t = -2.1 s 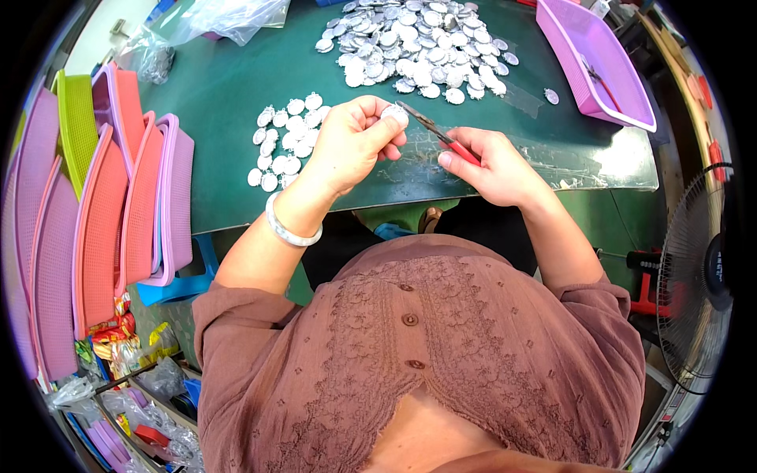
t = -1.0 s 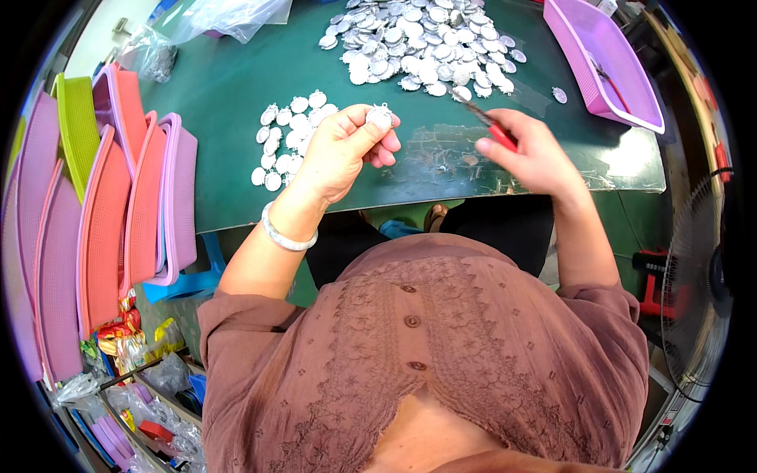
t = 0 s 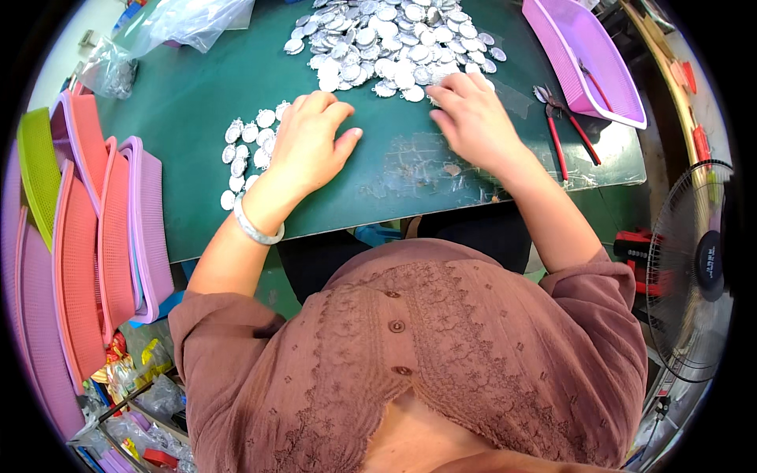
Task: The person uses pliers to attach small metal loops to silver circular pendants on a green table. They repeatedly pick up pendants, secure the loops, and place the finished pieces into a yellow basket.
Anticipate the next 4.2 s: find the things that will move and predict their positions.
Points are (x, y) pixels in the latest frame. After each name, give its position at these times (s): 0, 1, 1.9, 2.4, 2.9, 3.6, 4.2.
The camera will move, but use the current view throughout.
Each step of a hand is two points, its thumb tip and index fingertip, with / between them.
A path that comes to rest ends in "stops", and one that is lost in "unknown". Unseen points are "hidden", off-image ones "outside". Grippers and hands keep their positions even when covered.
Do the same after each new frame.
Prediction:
red-handled pliers: (561, 122) (561, 122) (561, 122) (554, 121) (496, 154) (445, 168) (444, 175)
silver round pendant: hidden (383, 141) (383, 133) (389, 144) (397, 139) (371, 151) (371, 156)
left hand: (352, 133)/(347, 114) (338, 121)/(347, 104) (385, 133)/(389, 128) (390, 138)/(397, 142) (402, 138)/(407, 138) (380, 146)/(383, 155) (379, 154)/(384, 162)
right hand: (437, 114)/(433, 93) (394, 130)/(403, 127) (477, 121)/(486, 95) (552, 141)/(569, 117) (490, 187)/(499, 146) (450, 193)/(452, 160) (448, 201)/(449, 165)

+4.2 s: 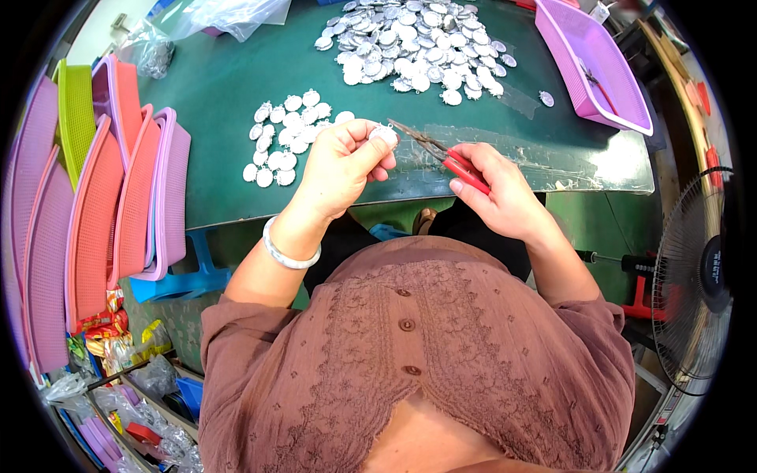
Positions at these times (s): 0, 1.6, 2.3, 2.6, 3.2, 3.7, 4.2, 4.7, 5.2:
red-handled pliers: (448, 158) (443, 173) (512, 101) (505, 100) (502, 108) stops
silver round pendant: (383, 137) (384, 158) (368, 151) stops
silver round pendant: hidden hidden hidden hidden (395, 107) (373, 112) (373, 112) (372, 118) (365, 121)
silver round pendant: hidden hidden hidden (424, 81) (410, 101) stops
left hand: (391, 135)/(395, 145) (393, 159)/(394, 170) (374, 129)/(368, 112) (411, 100)/(414, 80) (382, 125)/(382, 93) (368, 127)/(369, 93) (366, 135)/(354, 106) (370, 131)/(359, 111) (358, 129)/(362, 115)
right hand: (453, 186)/(456, 154) (447, 198)/(446, 185) (501, 122)/(504, 107) (497, 123)/(498, 105) (493, 131)/(498, 112) stops

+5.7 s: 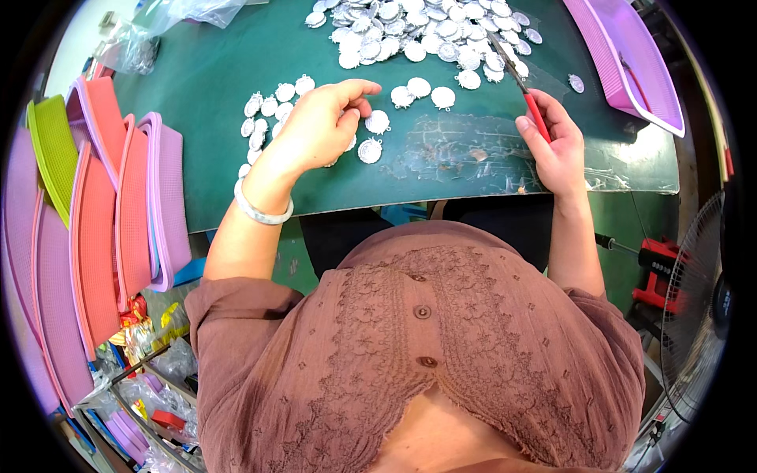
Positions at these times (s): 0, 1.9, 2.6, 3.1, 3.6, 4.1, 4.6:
silver round pendant: (402, 97) (377, 115) hidden hidden hidden hidden hidden
silver round pendant: (419, 88) (419, 88) (417, 111) (403, 118) (398, 119) (394, 120) hidden
silver round pendant: (442, 97) (442, 97) (442, 97) (442, 97) (440, 100) (420, 102) hidden
left hand: (351, 114)/(371, 94) (353, 104)/(376, 96) (398, 112)/(408, 103) (367, 109)/(394, 105) (428, 104)/(443, 91) (405, 84)/(405, 74) (429, 101)/(427, 80)

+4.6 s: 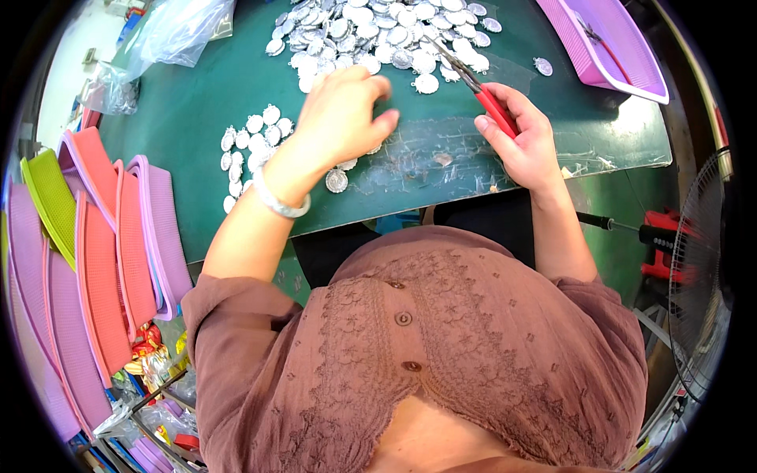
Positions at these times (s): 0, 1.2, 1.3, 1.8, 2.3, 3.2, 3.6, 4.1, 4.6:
silver round pendant: (426, 84) (390, 113) (389, 115) (367, 123) hidden hidden hidden hidden hidden
silver round pendant: hidden hidden hidden hidden hidden (360, 135) (332, 149) (337, 167) (334, 175)
left hand: (389, 112)/(385, 91) (381, 121)/(381, 99) (375, 123)/(378, 96) (371, 163)/(377, 130) (289, 149)/(295, 129) (372, 144)/(347, 75) (336, 169)/(319, 116) (331, 180)/(329, 154) (320, 165)/(319, 155)

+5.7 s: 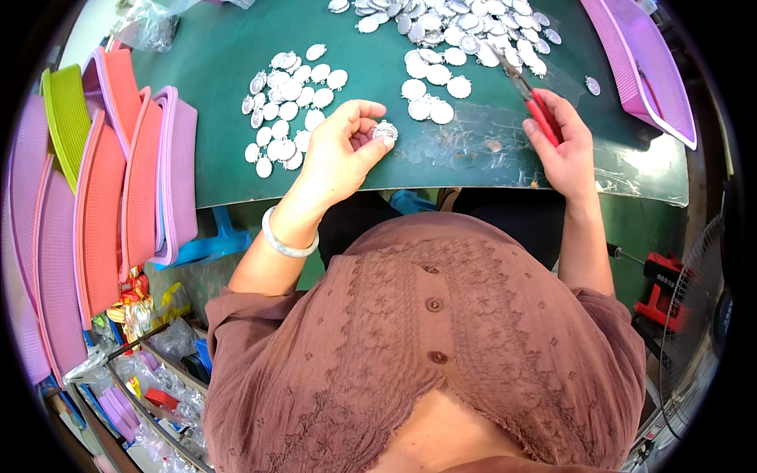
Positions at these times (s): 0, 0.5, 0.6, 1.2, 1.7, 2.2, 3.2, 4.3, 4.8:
red-handled pliers: (531, 101) (478, 132) (476, 132) (472, 139) (473, 141) (509, 102) (512, 103) (507, 109) (481, 119)
silver round pendant: (384, 132) (398, 115) (401, 114) (401, 114) (404, 120) (348, 115) hidden hidden hidden
silver round pendant: hidden hidden hidden hidden hidden hidden (394, 126) (399, 107) (396, 99)
left hand: (388, 141)/(383, 122) (408, 116)/(414, 117) (409, 114)/(417, 117) (412, 114)/(422, 126) (417, 121)/(424, 129) (352, 118)/(337, 120) (392, 145)/(366, 119) (400, 104)/(401, 93) (404, 97)/(406, 97)
right hand: (525, 123)/(534, 95) (485, 163)/(484, 127) (483, 164)/(480, 131) (477, 166)/(476, 143) (477, 170)/(471, 151) (506, 133)/(505, 110) (511, 134)/(510, 110) (507, 139)/(505, 113) (487, 148)/(485, 117)

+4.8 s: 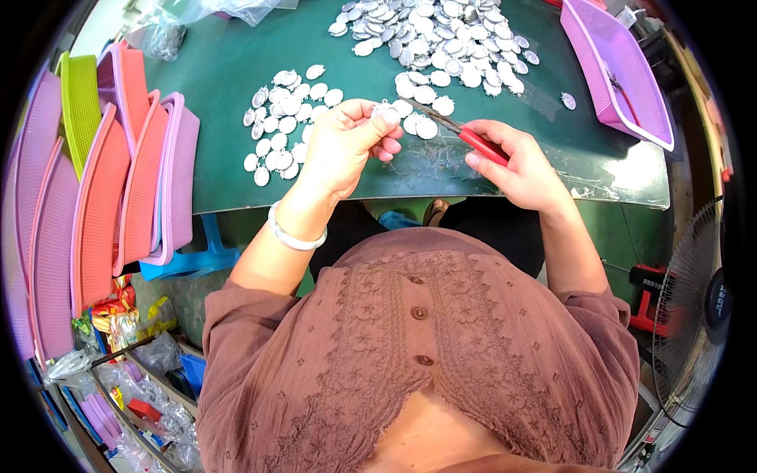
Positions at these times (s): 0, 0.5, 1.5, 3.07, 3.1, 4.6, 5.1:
red-handled pliers: (462, 134) (454, 135) (468, 121) (495, 114) stops
silver round pendant: (402, 108) (402, 108) (402, 108) (394, 121) (395, 121) (384, 122) (384, 122)
silver round pendant: (413, 124) (413, 124) (413, 124) (413, 124) (413, 124) (394, 145) (369, 155)
left hand: (393, 113)/(395, 114) (397, 114)/(402, 122) (386, 115)/(391, 121) (385, 119)/(395, 109) (387, 120)/(395, 110) (381, 148)/(387, 144) (347, 148)/(355, 139)
right hand: (468, 159)/(466, 132) (459, 161)/(455, 141) (469, 148)/(468, 134) (494, 137)/(489, 121) stops

